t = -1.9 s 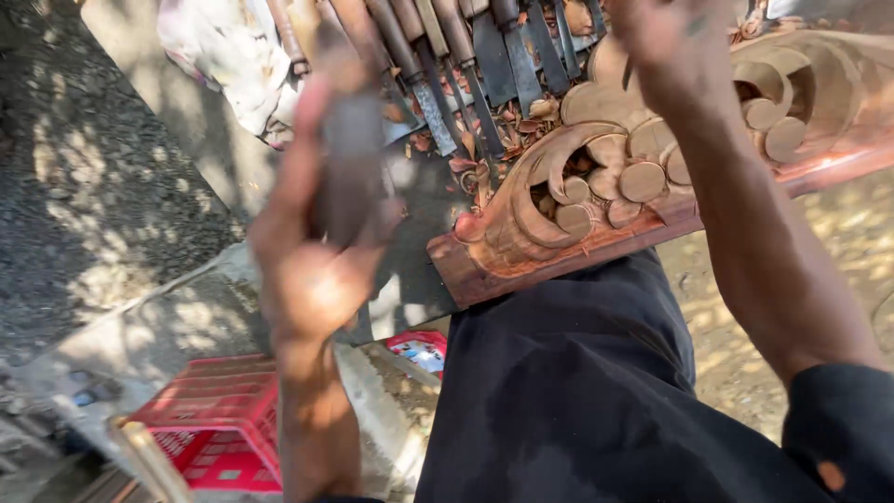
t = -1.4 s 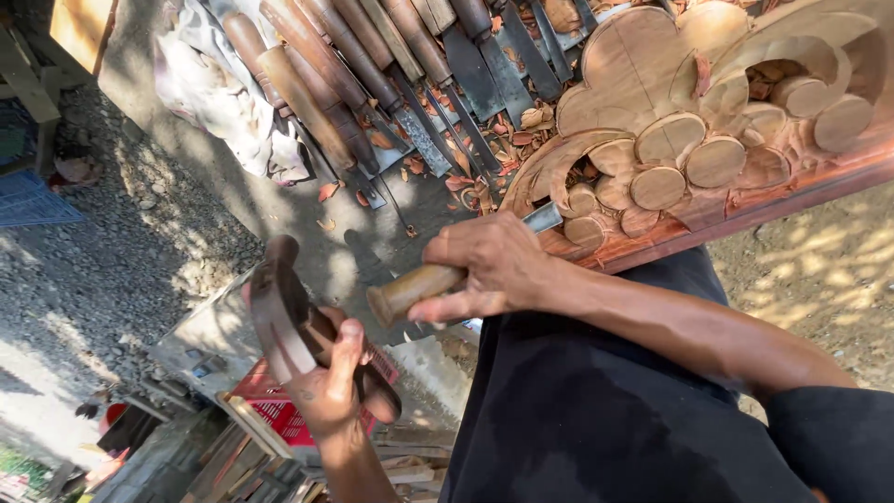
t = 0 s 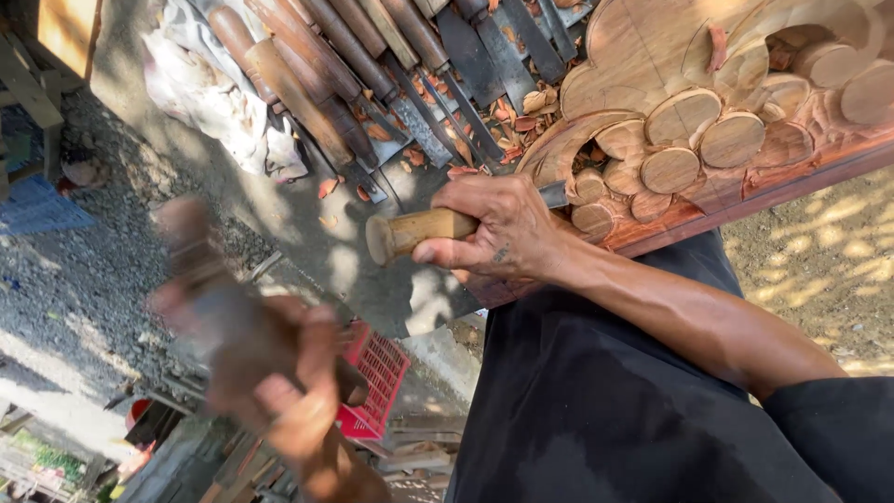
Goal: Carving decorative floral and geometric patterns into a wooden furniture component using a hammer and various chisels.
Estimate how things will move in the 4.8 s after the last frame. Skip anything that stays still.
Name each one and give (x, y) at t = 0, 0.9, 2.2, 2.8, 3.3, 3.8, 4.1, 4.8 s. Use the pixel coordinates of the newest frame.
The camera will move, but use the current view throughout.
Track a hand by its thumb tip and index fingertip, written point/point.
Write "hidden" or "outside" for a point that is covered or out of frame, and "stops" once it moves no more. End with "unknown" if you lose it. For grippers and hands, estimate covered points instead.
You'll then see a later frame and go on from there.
claw hammer with wooden handle: (240, 328) (276, 320) (326, 343) (261, 324) (368, 266) (262, 326) (339, 326) (213, 378)
chisel with light wooden handle: (454, 224) (457, 222) (491, 263) (447, 220) (464, 217) (466, 222) (461, 226) (466, 242)
left hand: (355, 343)/(294, 272) (367, 326)/(336, 294) (375, 329)/(287, 301) (341, 317)/(209, 285) (374, 314)/(317, 267) (402, 343)/(358, 279) (381, 333)/(349, 308) (338, 368)/(313, 363)
right hand: (420, 259)/(441, 219) (431, 264)/(447, 218) (458, 317)/(477, 263) (411, 257)/(441, 223) (436, 253)/(454, 209) (440, 258)/(458, 212) (440, 271)/(453, 218) (442, 279)/(466, 240)

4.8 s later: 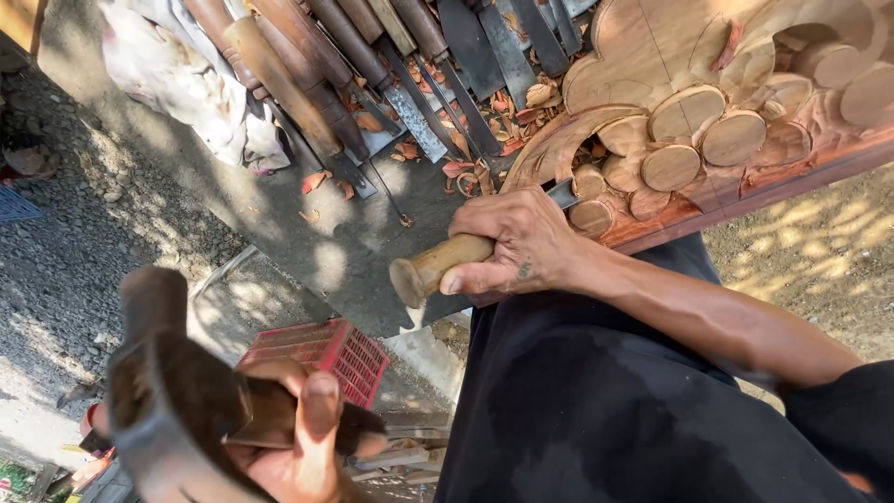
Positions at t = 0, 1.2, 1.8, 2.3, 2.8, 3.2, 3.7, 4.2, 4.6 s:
claw hammer with wooden handle: (189, 405) (396, 346) (347, 320) (405, 292) (471, 325) (591, 216) (752, 69) (701, 54) hidden
chisel with light wooden handle: (472, 249) (536, 383) (515, 220) (717, 109) (761, 58) (776, 57) (795, 55) (813, 53) hidden
left hand: (335, 386)/(302, 379) (407, 373)/(355, 319) (381, 341)/(301, 294) (401, 320)/(358, 273) (441, 310)/(391, 338) (580, 206)/(630, 184) (606, 93)/outside (573, 115)/(595, 21) (629, 97)/(649, 50)
right hand: (448, 289)/(470, 245) (544, 411)/(530, 319) (500, 268)/(507, 248) (617, 155)/(635, 139) (617, 142)/(625, 90) (615, 133)/(624, 103) (608, 131)/(615, 132) (656, 95)/(676, 79) (637, 92)/(655, 77)

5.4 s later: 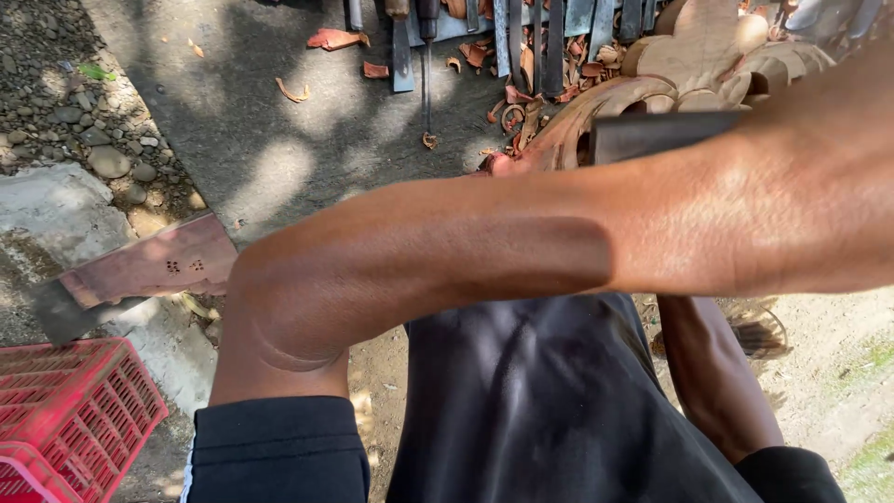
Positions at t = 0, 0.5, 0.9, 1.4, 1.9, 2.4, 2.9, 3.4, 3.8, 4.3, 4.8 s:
claw hammer with wooden handle: hidden (883, 184) outside outside (352, 274) (348, 257) (406, 233) (469, 224) (467, 212) (405, 216) (515, 187)
chisel with light wooden handle: hidden hidden hidden hidden (537, 248) (553, 207) (573, 201) (570, 208) (580, 191) (542, 208) (578, 170)
left hand: (870, 165)/(867, 149) (884, 145)/(841, 149) outside (825, 149)/outside (425, 284)/(323, 177) (397, 287)/(343, 210) (463, 267)/(431, 185) (496, 256)/(479, 194) (451, 241)/(431, 200) (470, 264)/(453, 223) (510, 229)/(519, 130)
right hand: (643, 194)/(651, 186) (642, 193)/(649, 186) (638, 173)/(644, 166) (647, 87)/(653, 81) (503, 296)/(529, 228) (526, 234)/(536, 200) (551, 224)/(555, 188) (547, 225)/(561, 192) (557, 215)/(570, 181) (513, 240)/(531, 204) (566, 179)/(549, 163)

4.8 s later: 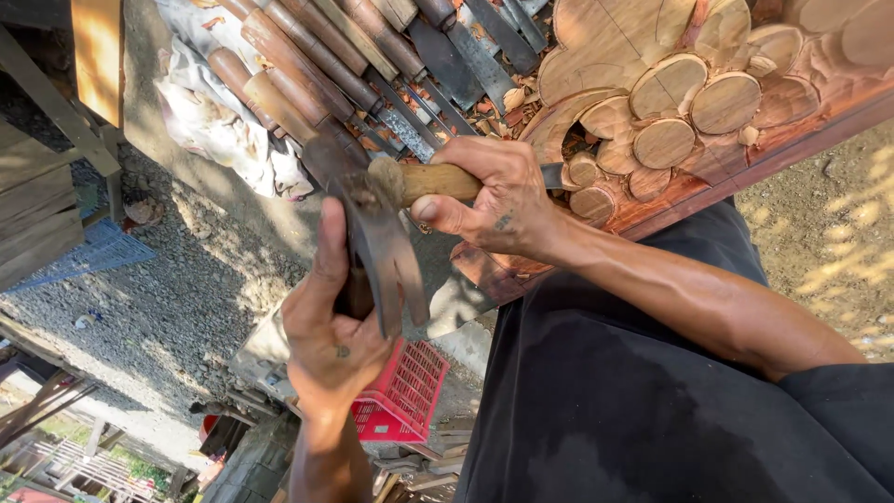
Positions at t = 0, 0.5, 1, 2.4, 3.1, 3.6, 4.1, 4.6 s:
claw hammer with wooden handle: (370, 245) (358, 239) (367, 266) (354, 230) stops
chisel with light wooden handle: (454, 182) (449, 181) (452, 204) (428, 247) (447, 144) (445, 163) (450, 206) (447, 164)
left hand: (357, 293)/(315, 221) (373, 302)/(329, 231) (387, 295)/(357, 268) (292, 266)/(458, 177) (418, 92)/(485, 128) (390, 118)/(475, 138) (355, 178)/(460, 165) (418, 90)/(484, 128)
right hand: (415, 214)/(437, 181) (413, 217)/(436, 180) (423, 247)/(448, 204) (399, 310)/(416, 244) (407, 200)/(422, 152) (406, 218)/(427, 175) (425, 286)/(455, 242) (423, 249)/(433, 187)

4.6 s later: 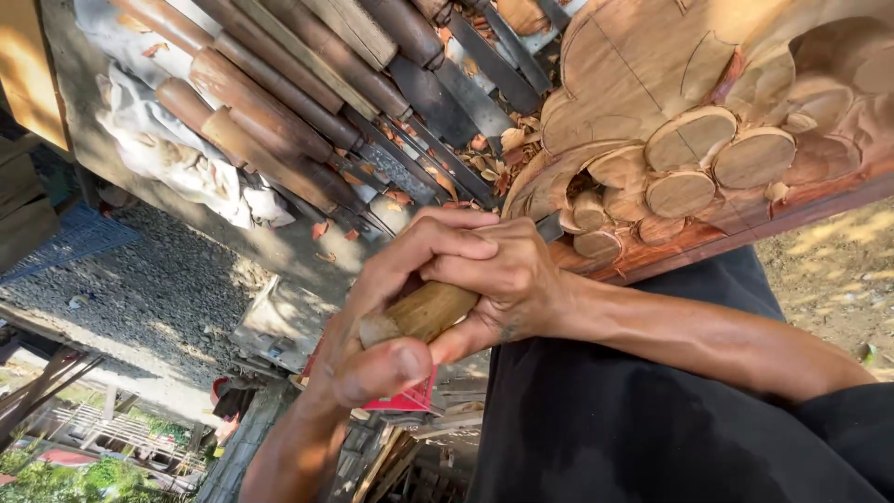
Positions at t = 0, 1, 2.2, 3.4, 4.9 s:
claw hammer with wooden handle: (346, 300) (346, 300) (346, 300) (346, 300) (392, 332)
chisel with light wooden handle: (447, 296) (435, 381) (426, 410) (432, 271) outside
left hand: (412, 351)/(487, 253) outside/(481, 314) (361, 480)/(485, 317) (323, 340)/(448, 237) (419, 351)/(294, 341)
right hand: (427, 365)/(430, 284) (396, 417)/(388, 336) (396, 436)/(369, 368) (424, 316)/(442, 264) (697, 70)/(710, 57)

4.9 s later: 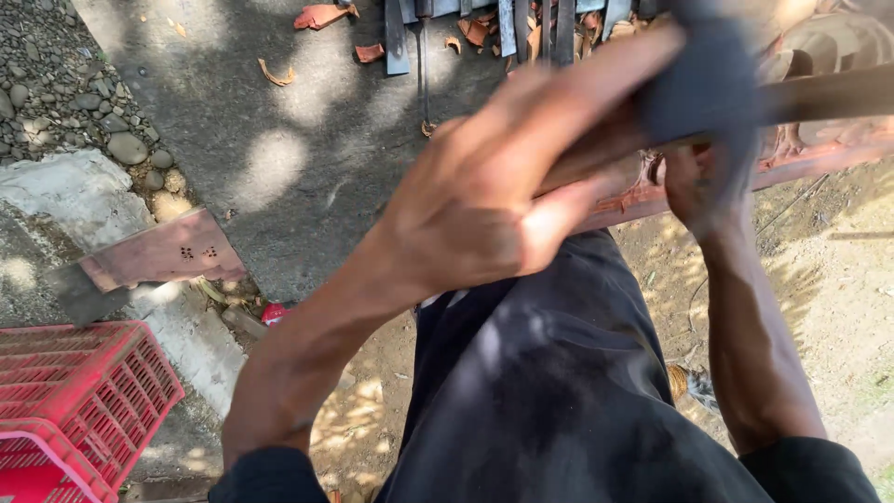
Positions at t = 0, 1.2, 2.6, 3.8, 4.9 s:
claw hammer with wooden handle: (691, 105) (824, 76) (772, 55) hidden hidden
chisel with light wooden handle: (796, 98) (848, 89) (821, 91) (590, 184) (609, 179)
left hand: (608, 186)/(626, 81) (761, 78)/outside (649, 83)/outside (652, 144)/(610, 152) (696, 120)/(653, 142)
right hand: (673, 125)/(687, 117) (656, 127)/(655, 121) (679, 149)/(690, 123) (541, 265)/(535, 180) (545, 252)/(554, 171)

